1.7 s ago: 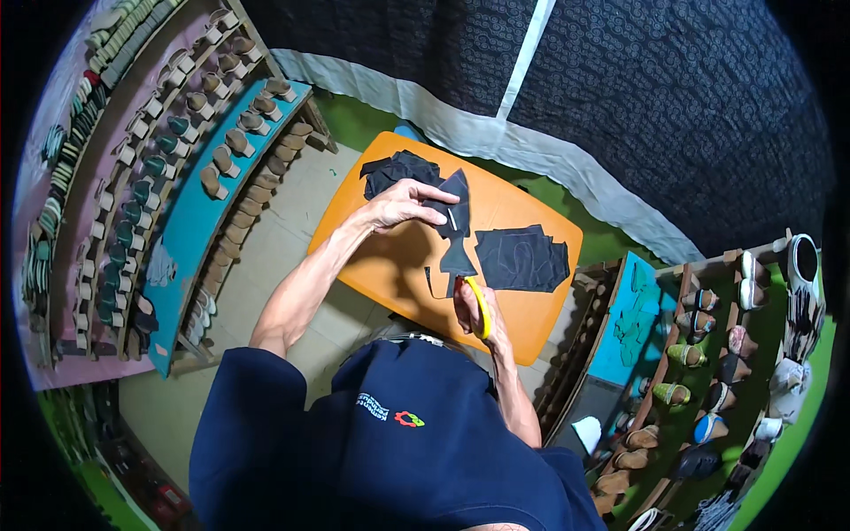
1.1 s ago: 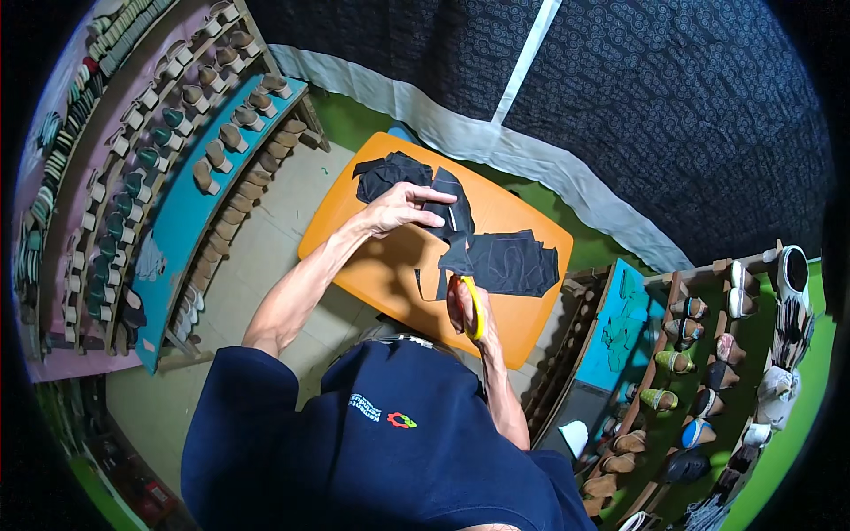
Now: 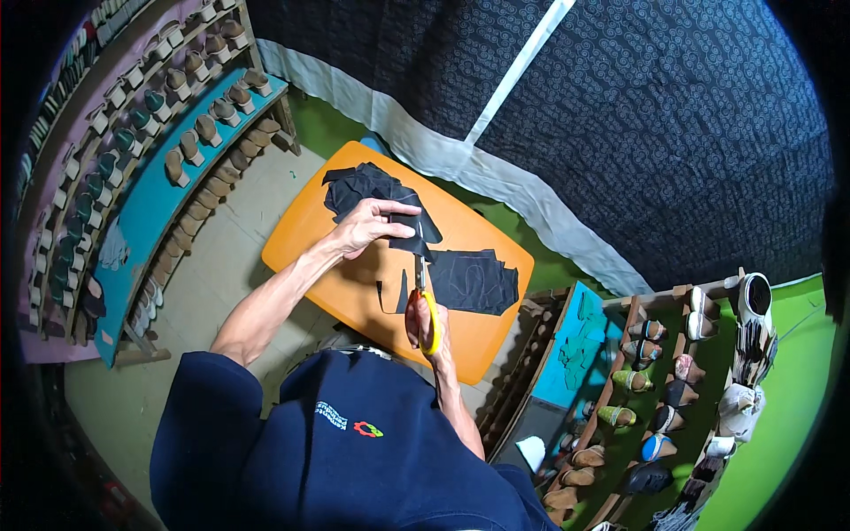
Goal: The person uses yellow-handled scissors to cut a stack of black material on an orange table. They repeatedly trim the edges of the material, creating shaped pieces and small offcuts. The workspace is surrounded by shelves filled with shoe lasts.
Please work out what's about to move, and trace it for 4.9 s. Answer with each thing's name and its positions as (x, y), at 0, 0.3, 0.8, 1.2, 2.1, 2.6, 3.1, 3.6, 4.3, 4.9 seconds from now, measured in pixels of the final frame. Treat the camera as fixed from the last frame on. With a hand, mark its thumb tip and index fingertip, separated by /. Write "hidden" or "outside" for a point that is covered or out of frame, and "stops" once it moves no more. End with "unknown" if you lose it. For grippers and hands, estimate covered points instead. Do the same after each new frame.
yellow-handled scissors: (425, 284) (421, 281) (420, 280) (418, 280) (424, 281) (411, 295) (463, 297) (463, 259) (425, 283) (420, 276)
black fabric piece: (409, 224) (410, 228) (407, 229) (408, 239) (413, 251) (396, 236) (389, 264) (419, 273) (400, 213) (394, 214)
left hand: (407, 234)/(418, 212) (409, 243)/(421, 215) (409, 244)/(417, 213) (408, 244)/(415, 211) (413, 260)/(417, 230) (395, 230)/(397, 212) (392, 268)/(418, 238) (398, 276)/(407, 263) (415, 230)/(414, 209) (417, 236)/(411, 211)
right hand: (423, 297)/(410, 320) (420, 291)/(408, 312) (411, 294)/(412, 317) (407, 290)/(407, 310) (411, 286)/(409, 305) (399, 309)/(408, 327) (439, 302)/(440, 315) (423, 269)/(439, 272) (414, 290)/(409, 305) (408, 282)/(406, 298)

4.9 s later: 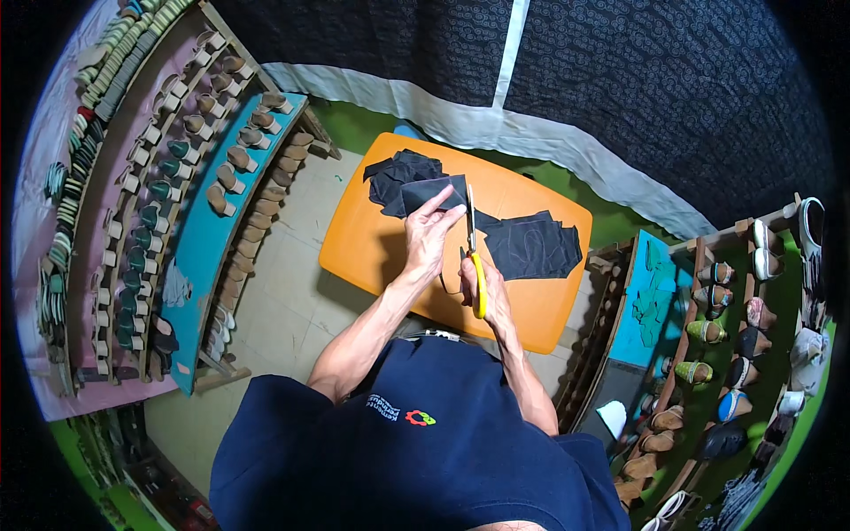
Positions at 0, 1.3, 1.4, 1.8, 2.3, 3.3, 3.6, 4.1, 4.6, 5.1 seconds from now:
yellow-handled scissors: (473, 251) (472, 255) (472, 255) (471, 249) (474, 250) (485, 276) (493, 297) (515, 303) stops
black fabric piece: (434, 194) (428, 192) (432, 195) (433, 199) (435, 201) (412, 234) (415, 179) stops
thin bent black offcut strip: (452, 288) (452, 288) (452, 288) (452, 288) (452, 288) (452, 288) (452, 288) (452, 288) (445, 314) hidden
angular black offcut: (487, 223) (487, 223) (487, 223) (487, 223) (487, 223) (487, 223) (487, 223) (489, 223) (456, 298) hidden
left hand: (461, 211)/(451, 187) (444, 206)/(441, 184) (447, 210)/(444, 188) (452, 216)/(450, 193) (456, 219)/(452, 195) (429, 244)/(426, 214) (417, 202)/(409, 162) (473, 243)/(482, 221) (435, 310)/(441, 302) (495, 255)/(492, 253)
right hand: (461, 259)/(463, 275) (467, 269)/(475, 290) (465, 267)/(470, 288) (470, 258)/(466, 280) (467, 258)/(471, 281) (476, 283)/(478, 307) (486, 302)/(489, 326) (505, 307)/(512, 335) stops

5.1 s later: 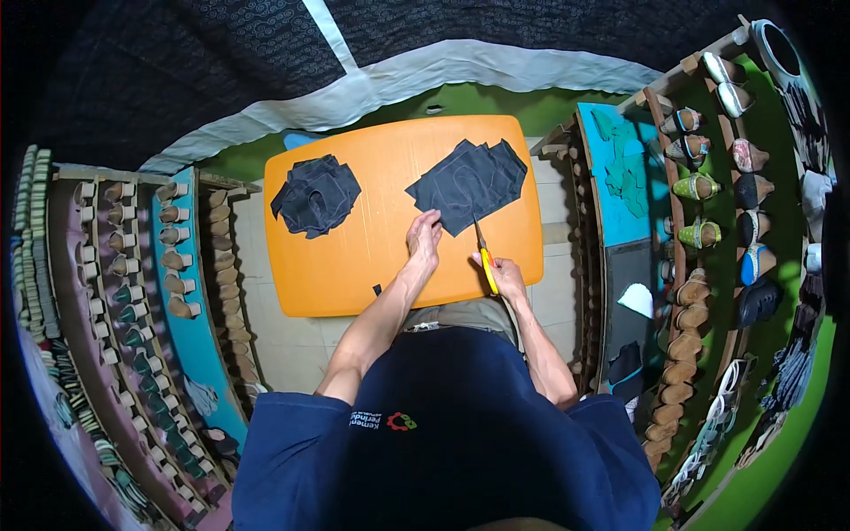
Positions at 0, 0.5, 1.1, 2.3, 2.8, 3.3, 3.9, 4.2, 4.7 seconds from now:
yellow-handled scissors: (482, 247) (483, 247) (451, 264) (440, 253) (439, 252) (439, 247) (439, 243) (437, 242) (442, 232)
black fabric piece with traced outline: (460, 187) (458, 186) (401, 213) (401, 219) (400, 220) (400, 225) (402, 229) (398, 226) (392, 203)
left hand: (436, 213)/(434, 211) (456, 220)/(448, 210) (399, 240)/(383, 231) (430, 232)/(416, 223) (428, 232)/(414, 223) (431, 238)/(419, 227) (430, 242)/(420, 231) (422, 238)/(409, 228) (407, 235)/(386, 199)
right hand: (476, 257)/(492, 279) (477, 257)/(493, 278) (452, 260)/(454, 293) (434, 254)/(442, 281) (434, 256)/(450, 281) (433, 251)/(448, 276) (432, 244)/(447, 271) (434, 243)/(447, 272) (444, 232)/(438, 260)

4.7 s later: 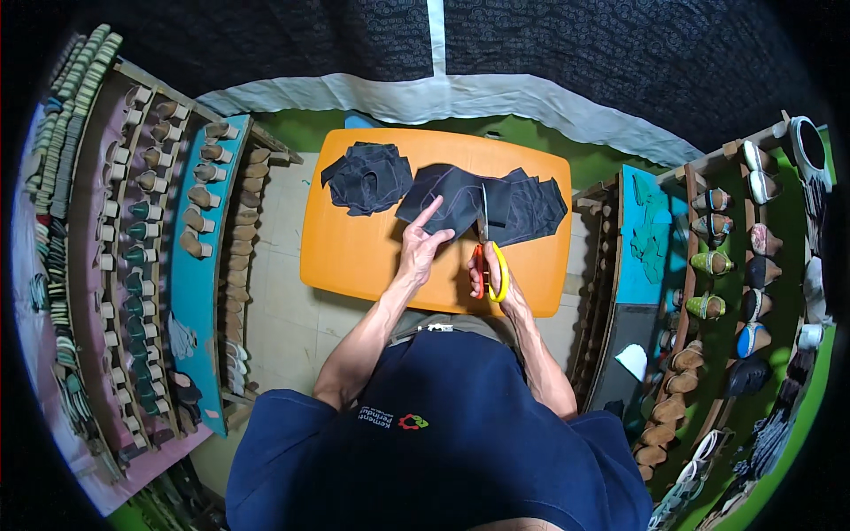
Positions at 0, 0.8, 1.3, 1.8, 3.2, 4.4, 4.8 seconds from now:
black fabric piece with traced outline: (453, 199) (446, 165) (450, 179) (451, 182) (450, 177) (447, 185) (446, 185)
left hand: (452, 235)/(441, 198) (437, 192)/(430, 159) (441, 201)/(432, 167) (441, 208)/(425, 172) (433, 194)/(425, 160) (448, 204)/(444, 174) (443, 205)/(448, 174)
right hand: (488, 241)/(472, 267) (481, 239)/(480, 263) (482, 239)/(470, 259) (479, 237)/(471, 262) (485, 238)/(484, 266) (474, 253)/(480, 279) (471, 260)/(486, 279)

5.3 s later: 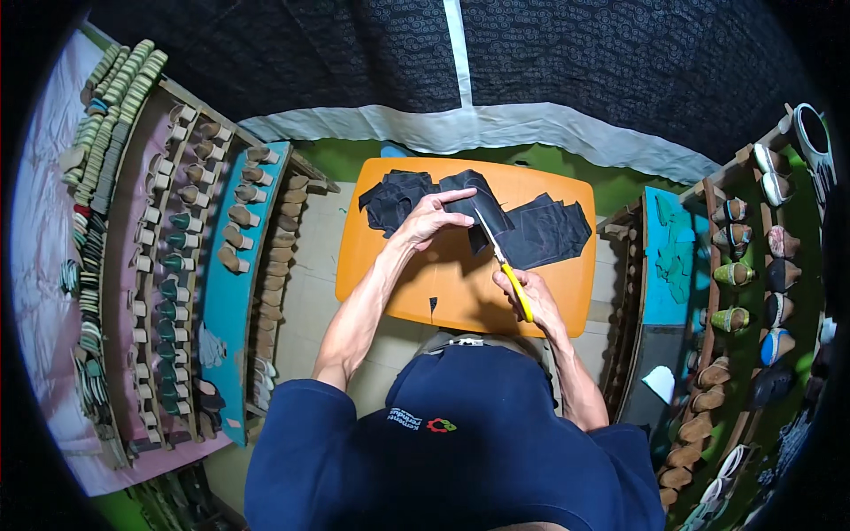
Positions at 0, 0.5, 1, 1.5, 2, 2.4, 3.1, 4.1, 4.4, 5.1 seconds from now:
yellow-handled scissors: (502, 260) (498, 264) (496, 265) (496, 268) (494, 268) (496, 272) (500, 271) (493, 272) (494, 270) (493, 279)
black fabric piece with traced outline: (473, 203) (474, 211) (464, 212) (467, 220) (479, 228) (477, 233) (472, 229) (478, 229) (475, 230) (467, 233)
left hand: (470, 223)/(475, 194) (468, 233)/(476, 201) (463, 228)/(472, 197) (465, 230)/(474, 203) (466, 242)/(483, 214) (466, 245)/(483, 220) (461, 232)/(475, 214) (467, 242)/(477, 212) (465, 236)/(472, 210) (455, 246)/(469, 222)
right hand: (496, 275)/(508, 293) (490, 276)/(504, 298) (488, 279)/(505, 301) (490, 280)/(505, 300) (496, 278)/(500, 303) (496, 278)/(503, 304) (501, 276)/(509, 303) (499, 276)/(500, 306) (500, 274)/(504, 305) (498, 287)/(511, 312)

